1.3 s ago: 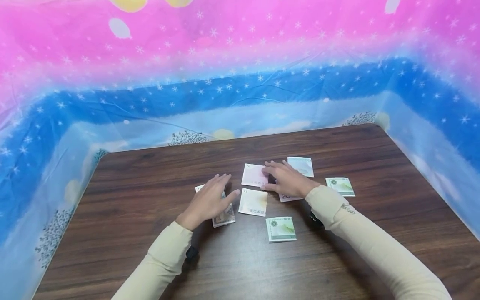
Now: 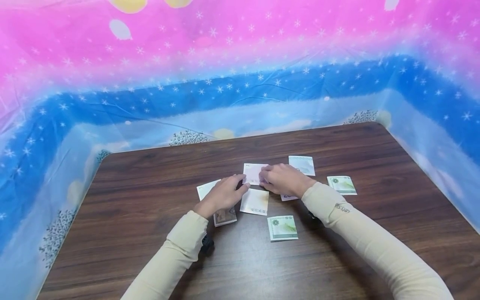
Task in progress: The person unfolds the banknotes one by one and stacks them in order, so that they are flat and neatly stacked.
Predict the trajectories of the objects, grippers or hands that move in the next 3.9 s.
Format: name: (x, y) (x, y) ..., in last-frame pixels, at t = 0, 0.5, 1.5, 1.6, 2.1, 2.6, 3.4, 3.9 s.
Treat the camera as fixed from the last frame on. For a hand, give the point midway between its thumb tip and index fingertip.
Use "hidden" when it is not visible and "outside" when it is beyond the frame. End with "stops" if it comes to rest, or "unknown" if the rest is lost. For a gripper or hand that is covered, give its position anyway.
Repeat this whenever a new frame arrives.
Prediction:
pink 100 banknote: (255, 174) (255, 173) (255, 171) (255, 171) (252, 174) (252, 175) (256, 178) (256, 189)
left hand: (243, 177) (243, 176) (244, 175) (243, 175) (242, 175) (240, 172) (243, 174) (244, 187)

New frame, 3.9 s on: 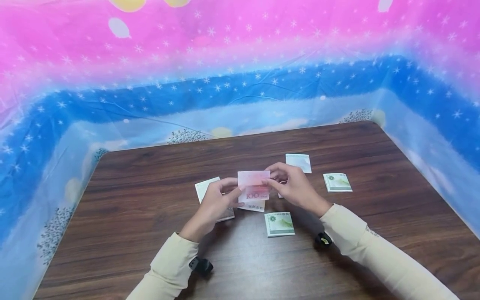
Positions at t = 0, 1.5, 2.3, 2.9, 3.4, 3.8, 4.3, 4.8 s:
pink 100 banknote: (253, 186) (253, 197) (252, 196) (252, 197) (252, 196) (251, 196) (254, 201) (260, 207)
left hand: (241, 184) (244, 192) (246, 193) (245, 194) (247, 194) (246, 194) (243, 196) (238, 204)
right hand: (258, 177) (251, 197) (247, 200) (247, 201) (247, 201) (249, 200) (255, 198) (265, 199)

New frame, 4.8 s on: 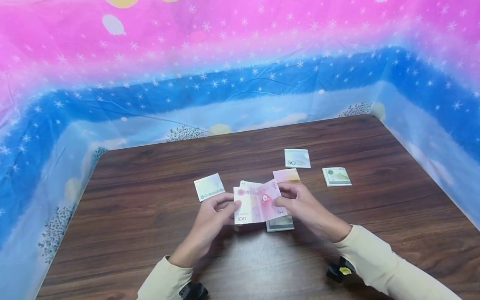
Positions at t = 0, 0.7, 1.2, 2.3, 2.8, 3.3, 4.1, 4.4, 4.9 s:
pink 100 banknote: (259, 203) (260, 219) (259, 240) (263, 244) (264, 258) (264, 245) (263, 240) stops
folded green banknote with dark stripe: (280, 223) (280, 223) (280, 223) (280, 223) (280, 223) (276, 207) stops
left hand: (237, 200) (230, 210) (231, 231) (236, 235) (237, 247) (236, 237) (234, 233) (233, 232) (235, 221)
right hand: (264, 195) (272, 204) (272, 225) (274, 225) (277, 240) (274, 226) (277, 221) (278, 221) (286, 202)

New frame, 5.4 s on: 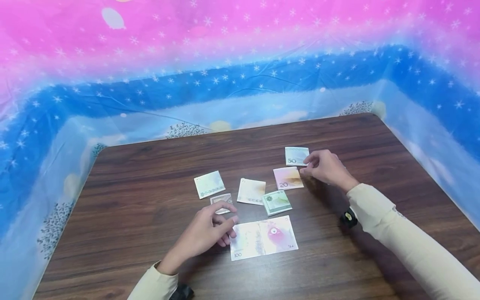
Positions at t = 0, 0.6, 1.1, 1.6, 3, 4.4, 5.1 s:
pale green 50 banknote: (297, 156) (297, 156) (296, 157) (300, 155) (274, 190) (257, 203) (254, 202)
left hand: (234, 214) (231, 210) (231, 211) (232, 211) (242, 200) (244, 197) (248, 198)
right hand: (296, 167) (297, 155) (296, 155) (302, 149) (278, 179) (255, 199) (248, 203)

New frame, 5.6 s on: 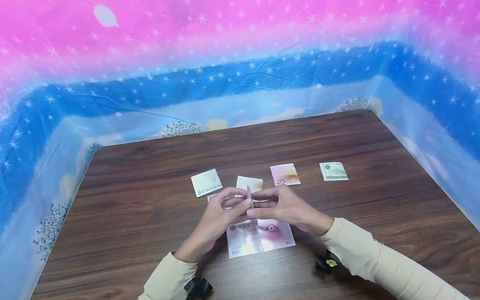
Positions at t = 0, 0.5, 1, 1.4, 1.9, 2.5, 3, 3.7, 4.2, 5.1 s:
pale green 50 banknote: (250, 200) (250, 204) (255, 204) (257, 206) (257, 208) (257, 216) (260, 231) stops
left hand: (245, 197) (242, 198) (235, 200) (231, 200) (229, 202) (229, 210) (231, 224) (231, 226) (231, 223) (203, 188)
right hand: (245, 201) (249, 202) (261, 199) (264, 197) (266, 196) (270, 203) (272, 216) (272, 219) (272, 217) (235, 176)

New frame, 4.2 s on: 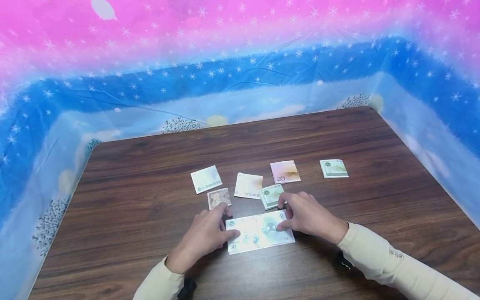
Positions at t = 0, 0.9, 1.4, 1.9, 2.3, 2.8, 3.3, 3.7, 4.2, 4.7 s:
pale green 50 banknote: (206, 179) (206, 179) (208, 178) (211, 177) (213, 176) (220, 174) (230, 171) (239, 178) (250, 184) (254, 188)
left hand: (231, 220) (203, 185) (207, 184) (211, 183) (213, 183) (219, 183) (221, 182) (227, 185) (233, 186) (238, 187)
right hand: (272, 215) (235, 173) (225, 174) (223, 174) (224, 172) (228, 171) (239, 169) (249, 175) (259, 182) (261, 186)

